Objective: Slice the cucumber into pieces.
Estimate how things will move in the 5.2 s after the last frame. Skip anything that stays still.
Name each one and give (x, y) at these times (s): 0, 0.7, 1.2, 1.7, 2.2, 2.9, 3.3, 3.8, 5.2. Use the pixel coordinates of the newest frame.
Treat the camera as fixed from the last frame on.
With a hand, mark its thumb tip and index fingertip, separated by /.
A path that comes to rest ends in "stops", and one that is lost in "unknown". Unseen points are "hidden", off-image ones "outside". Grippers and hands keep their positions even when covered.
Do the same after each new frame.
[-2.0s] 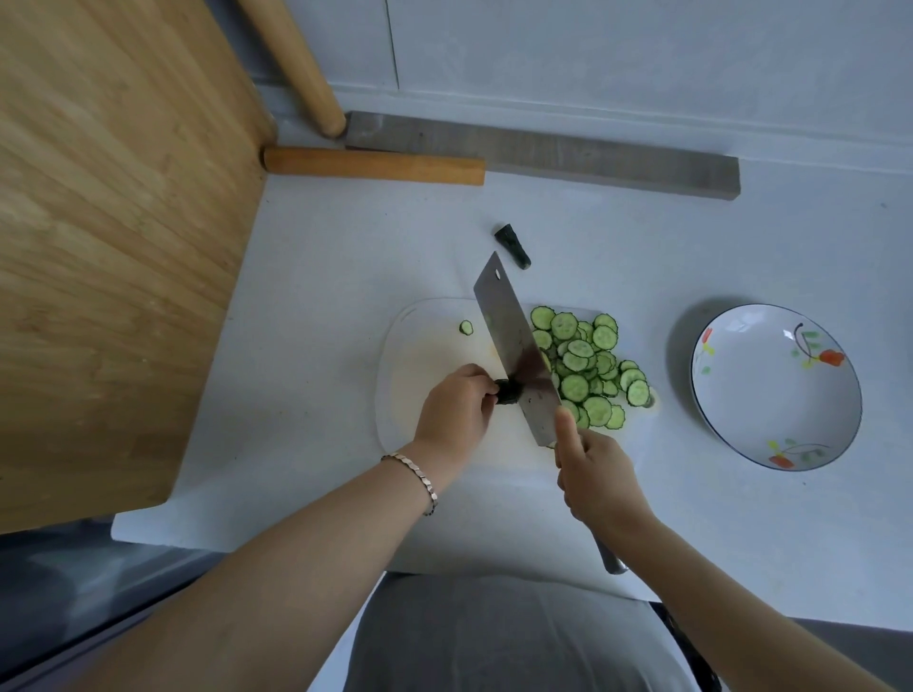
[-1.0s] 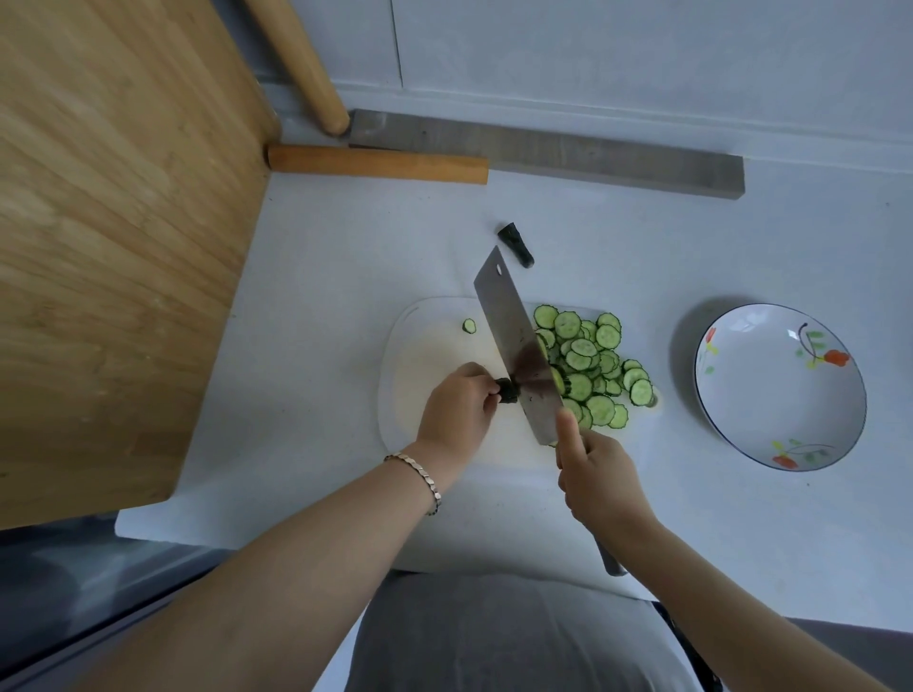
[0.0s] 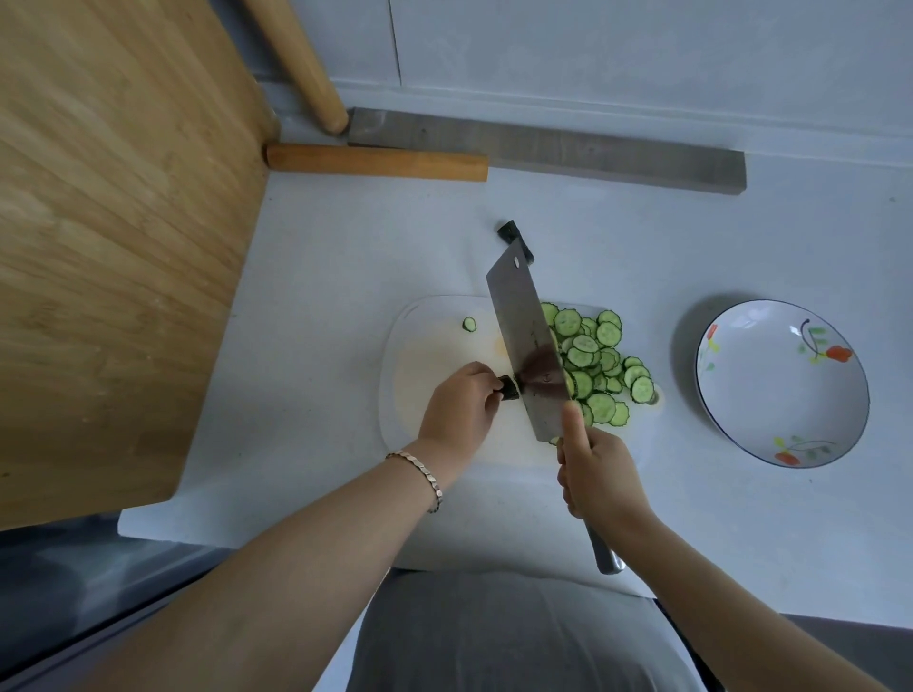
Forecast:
steel cleaver: (534, 357) (519, 360) (545, 360) (525, 359) (538, 362) (525, 362) (521, 361) (535, 354) (511, 365)
right hand: (562, 402)/(564, 458) (539, 395)/(557, 448) (572, 400)/(577, 458) (550, 402)/(570, 454) (562, 395)/(563, 448) (550, 407)/(567, 460) (541, 398)/(555, 450) (558, 393)/(558, 446) (530, 405)/(551, 459)

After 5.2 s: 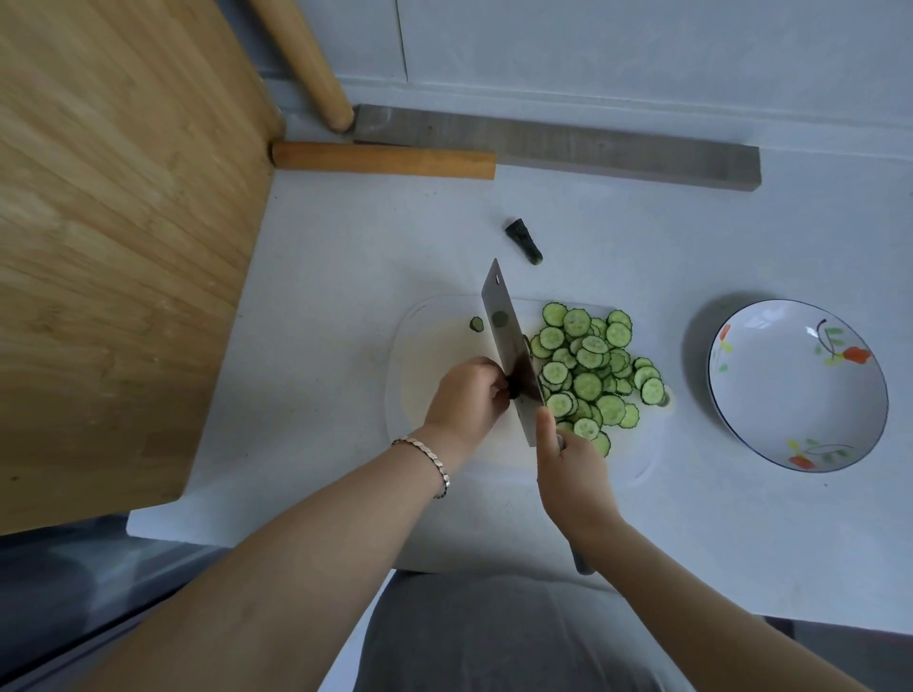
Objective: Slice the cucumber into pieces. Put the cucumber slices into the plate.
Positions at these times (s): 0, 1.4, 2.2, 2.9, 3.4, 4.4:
steel cleaver: (519, 367) (545, 366) (535, 367) (603, 346) (746, 407) (864, 434)
left hand: (498, 390)/(501, 389) (507, 386)/(510, 388) (509, 387)/(511, 391) (506, 322)/(510, 321) (751, 450)/(767, 381) (871, 394)/(862, 333)
right hand: (538, 407)/(560, 463) (565, 401)/(564, 455) (552, 401)/(546, 453) (638, 394)/(656, 452) (798, 433)/(825, 467) outside

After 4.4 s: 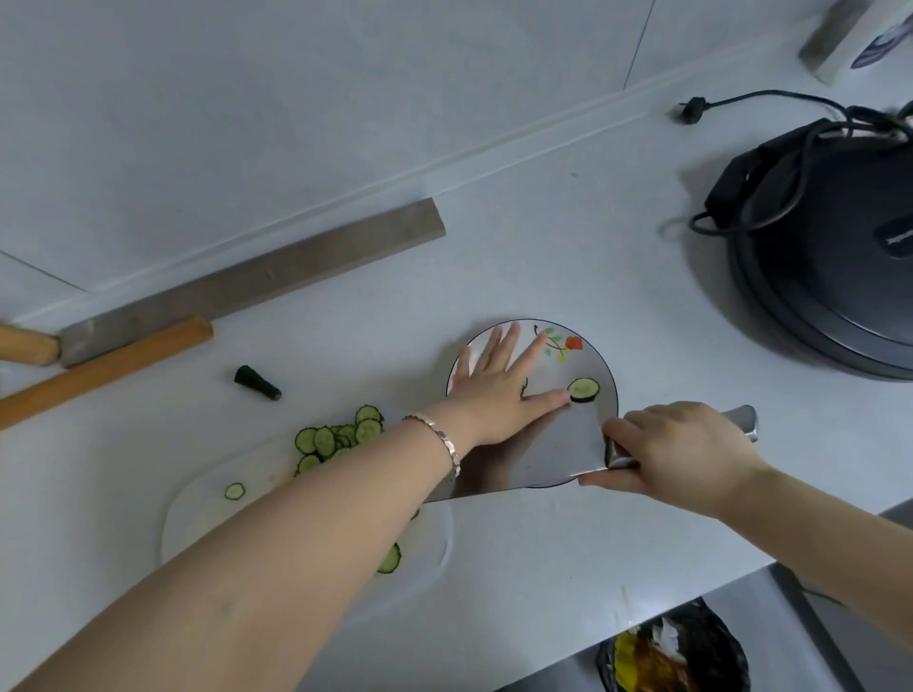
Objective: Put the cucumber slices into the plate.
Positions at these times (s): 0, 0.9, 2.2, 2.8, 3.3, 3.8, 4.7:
steel cleaver: (549, 449) (483, 424) (451, 488) (451, 492) (455, 497) (469, 492) (418, 516)
pile of cucumber slices: (347, 449) (347, 449) (347, 449) (347, 449) (347, 449) (347, 449) (360, 477)
left hand: (564, 393)/(547, 333) (286, 418)/(278, 386) (393, 488)/(369, 436) (372, 485)/(362, 437) (369, 486)/(361, 437) (367, 487)/(360, 438) (402, 492)/(373, 445)
right hand: (579, 451)/(632, 447) (522, 475)/(534, 537) (490, 532)/(482, 589) (489, 536)/(483, 588) (497, 538)/(491, 592) (510, 538)/(500, 590) (446, 551)/(446, 615)

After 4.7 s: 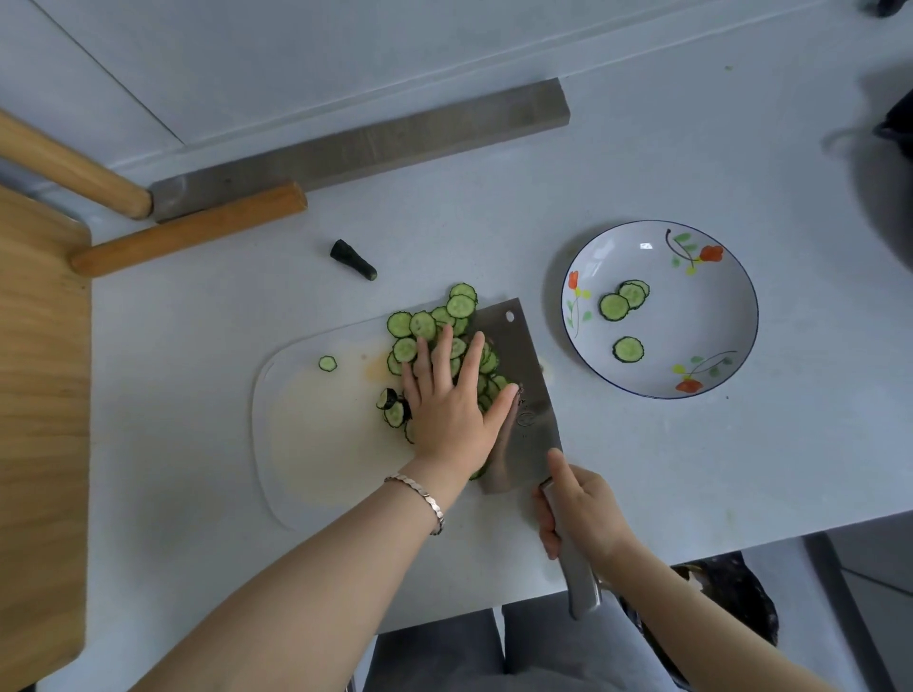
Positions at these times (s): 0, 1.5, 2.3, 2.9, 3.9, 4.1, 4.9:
steel cleaver: (524, 410) (784, 297) (614, 300) (544, 338) (540, 393) (509, 402) (633, 340)
pile of cucumber slices: (451, 371) (615, 320) (642, 312) (642, 312) (642, 312) (642, 312) (586, 283)
left hand: (511, 383)/(477, 336) (695, 290)/(678, 254) (416, 325)/(396, 290) (451, 311)/(441, 280) (419, 376)/(407, 344) (430, 383)/(409, 346) (627, 292)/(597, 246)
right hand: (549, 449)/(551, 507) (844, 350)/(808, 413) (655, 334)/(648, 397) (587, 367)/(595, 415) (587, 422)/(597, 472) (558, 426)/(574, 476) (676, 377)/(675, 435)

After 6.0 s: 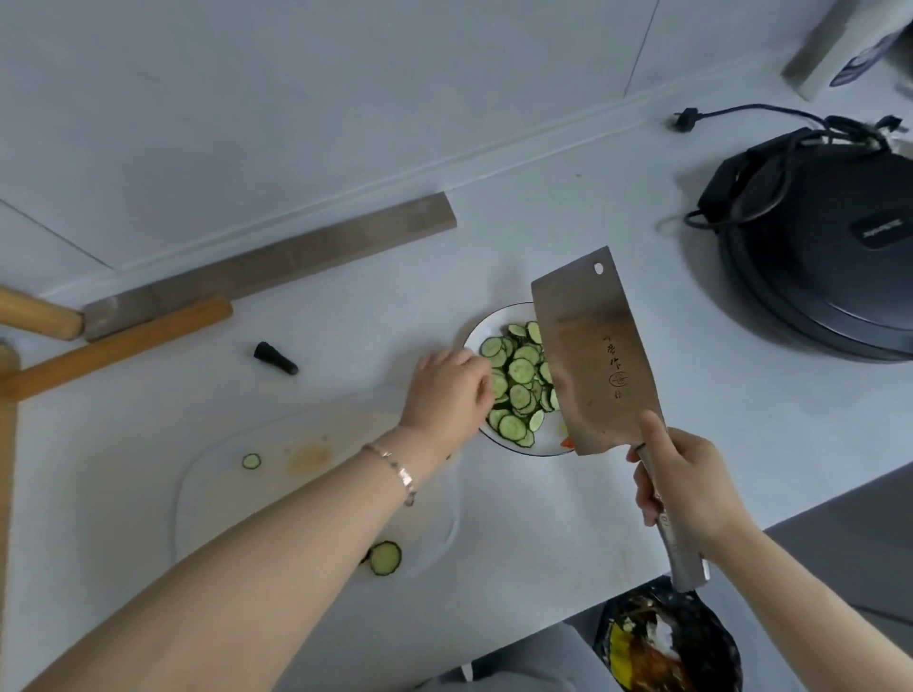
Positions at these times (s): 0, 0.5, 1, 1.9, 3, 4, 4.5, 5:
steel cleaver: (602, 367) (455, 489) (425, 515) (419, 523) (417, 531) (422, 542) (438, 522) (469, 483)
left hand: (482, 386)/(484, 387) (362, 580)/(342, 482) (362, 559)/(328, 494) (349, 561)/(333, 492) (369, 533)/(358, 496) (359, 554)/(364, 493) (367, 514)/(363, 509) (450, 462)/(440, 428)
right hand: (642, 412)/(630, 465) (493, 531)/(489, 578) (457, 564)/(451, 614) (445, 573)/(435, 628) (450, 573)/(453, 632) (460, 576)/(469, 630) (480, 551)/(493, 604) (507, 515)/(511, 570)

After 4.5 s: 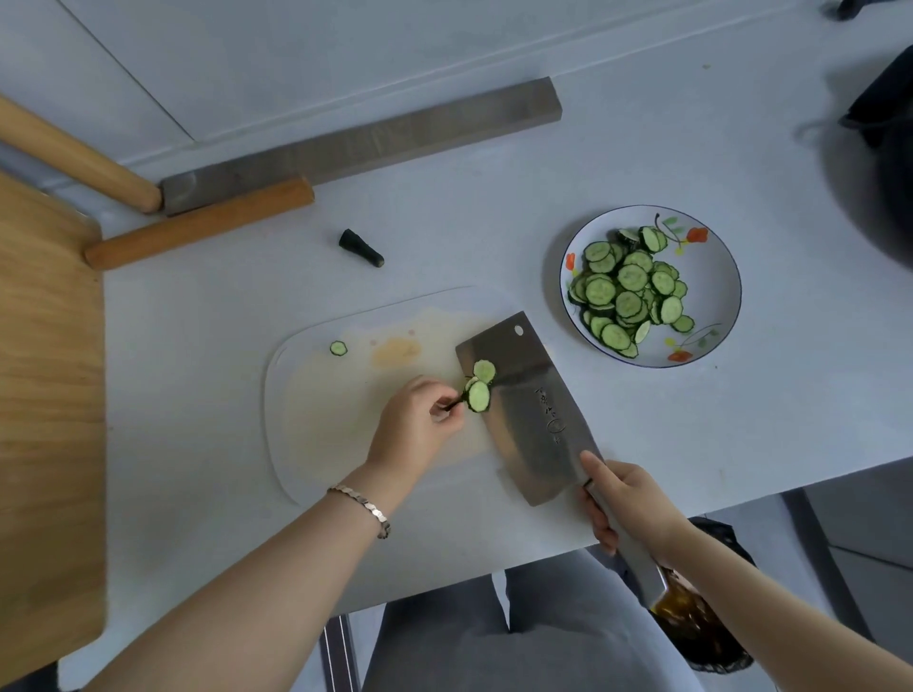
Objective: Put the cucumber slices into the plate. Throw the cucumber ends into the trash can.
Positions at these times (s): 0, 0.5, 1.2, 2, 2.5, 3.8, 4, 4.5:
steel cleaver: (535, 421) (578, 382) (759, 283) (483, 389) (422, 400) (487, 281) (495, 298) (663, 445)
dark tapered cucumber stem end: (361, 248) (361, 248) (361, 248) (361, 248) (361, 248) (379, 233) (443, 222) (653, 388)
small round cucumber tip: (338, 348) (338, 348) (338, 348) (338, 348) (357, 372) (454, 245) (464, 260) hidden
left hand: (459, 408)/(454, 404) (565, 356)/(555, 321) (620, 283)/(623, 278) (342, 379)/(351, 353) (342, 399)/(342, 389) (370, 234)/(370, 229) (447, 218)/(454, 194) (639, 380)/(661, 365)
right hand: (578, 452)/(593, 501) (619, 416)/(620, 469) (803, 339)/(790, 393) (524, 416)/(535, 466) (461, 426)/(469, 471) (519, 308)/(519, 350) (529, 327)/(530, 373) (687, 505)/(660, 577)

